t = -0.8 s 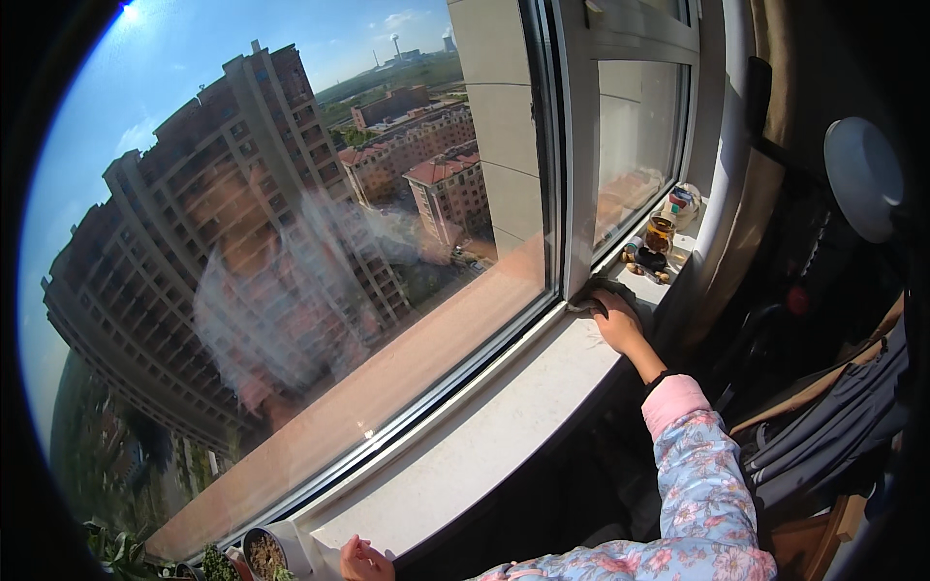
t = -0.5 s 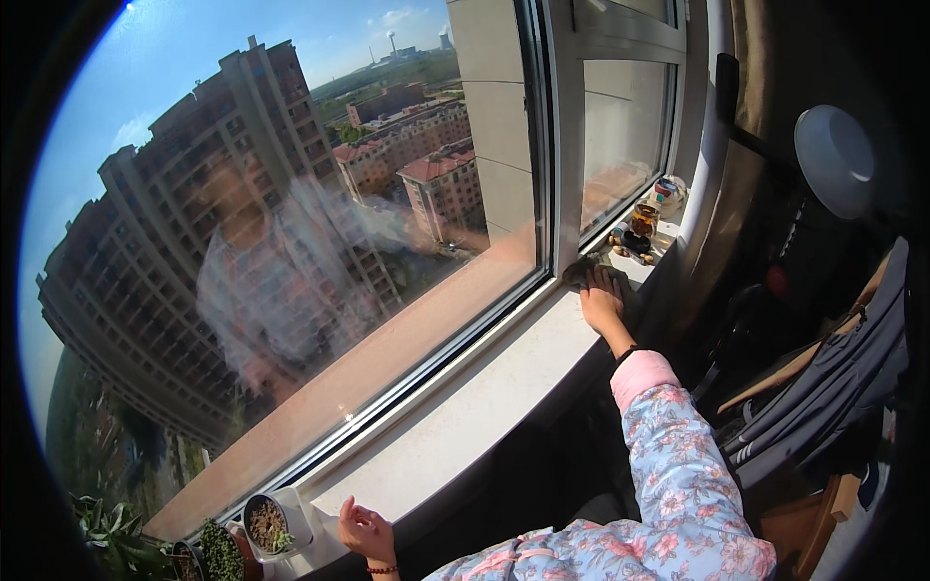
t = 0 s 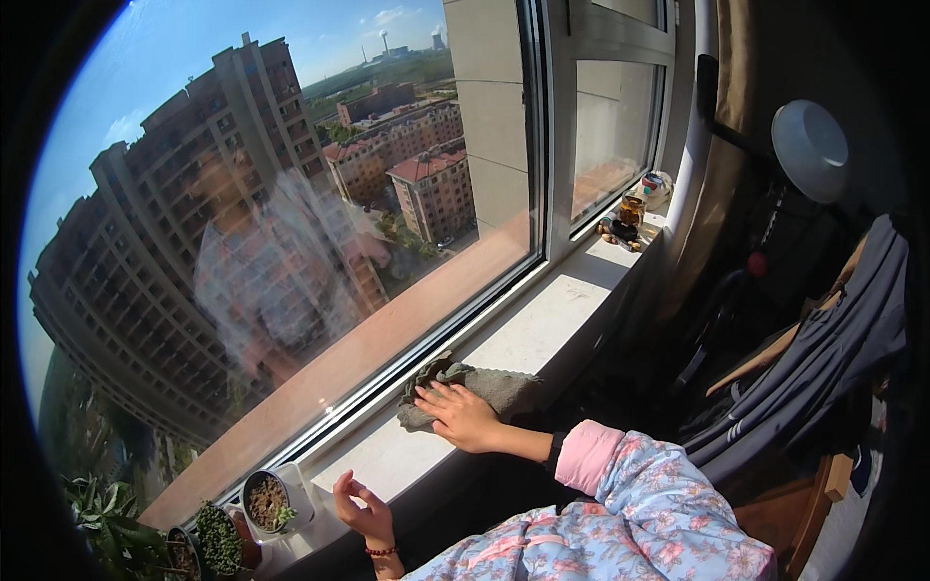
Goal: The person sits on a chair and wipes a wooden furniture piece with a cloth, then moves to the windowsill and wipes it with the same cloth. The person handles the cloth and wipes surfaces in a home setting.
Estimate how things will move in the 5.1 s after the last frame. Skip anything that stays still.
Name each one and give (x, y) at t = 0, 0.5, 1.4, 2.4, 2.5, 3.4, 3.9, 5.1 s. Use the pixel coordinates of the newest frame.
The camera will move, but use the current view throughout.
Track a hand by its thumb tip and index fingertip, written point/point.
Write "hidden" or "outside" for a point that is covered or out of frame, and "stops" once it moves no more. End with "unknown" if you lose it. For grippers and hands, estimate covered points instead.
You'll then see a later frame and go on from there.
gray-green cleaning cloth: (468, 392) (368, 452) (561, 291) (387, 439) (381, 445) (527, 325) (591, 252) (382, 449)
left hand: (359, 485)/(347, 472) (362, 490)/(355, 482) (352, 493)/(349, 489) (350, 502)/(343, 501) (348, 504)/(341, 502) (339, 495)/(337, 487) (353, 491)/(353, 492) (339, 493)/(335, 492)
right hand: (435, 423)/(420, 397) (358, 508)/(327, 494) (551, 292)/(554, 281) (372, 487)/(351, 472) (360, 498)/(336, 483) (516, 340)/(514, 319) (585, 258)/(589, 250) (366, 493)/(341, 474)

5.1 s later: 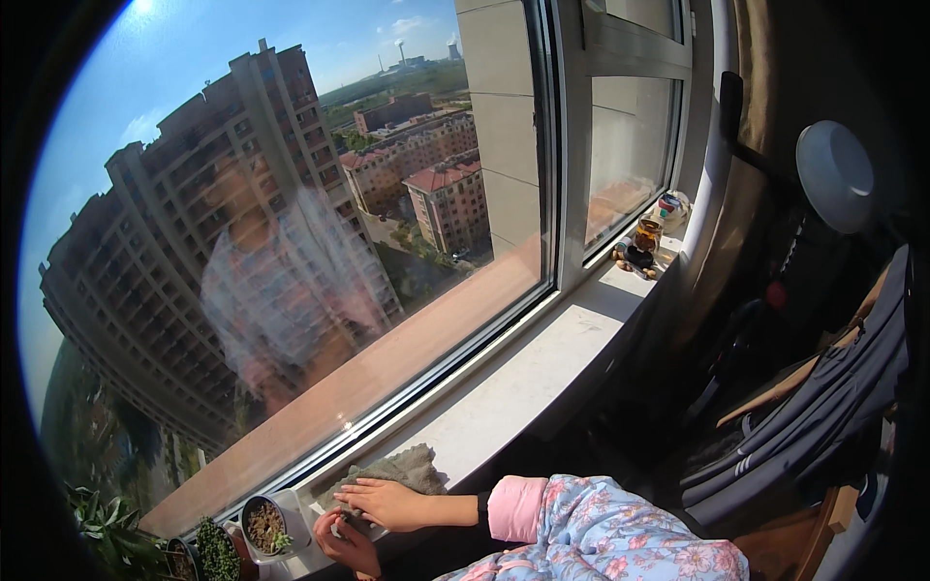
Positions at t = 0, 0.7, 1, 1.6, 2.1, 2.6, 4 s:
gray-green cleaning cloth: (384, 476) (588, 299) (594, 284) (493, 412) (370, 484) (531, 365) (391, 475)
right hand: (366, 518)/(342, 499) (581, 311)/(587, 295) (591, 291)/(597, 279) (459, 441)/(451, 419) (355, 534)/(341, 524) (511, 380)/(509, 357) (360, 525)/(341, 503)

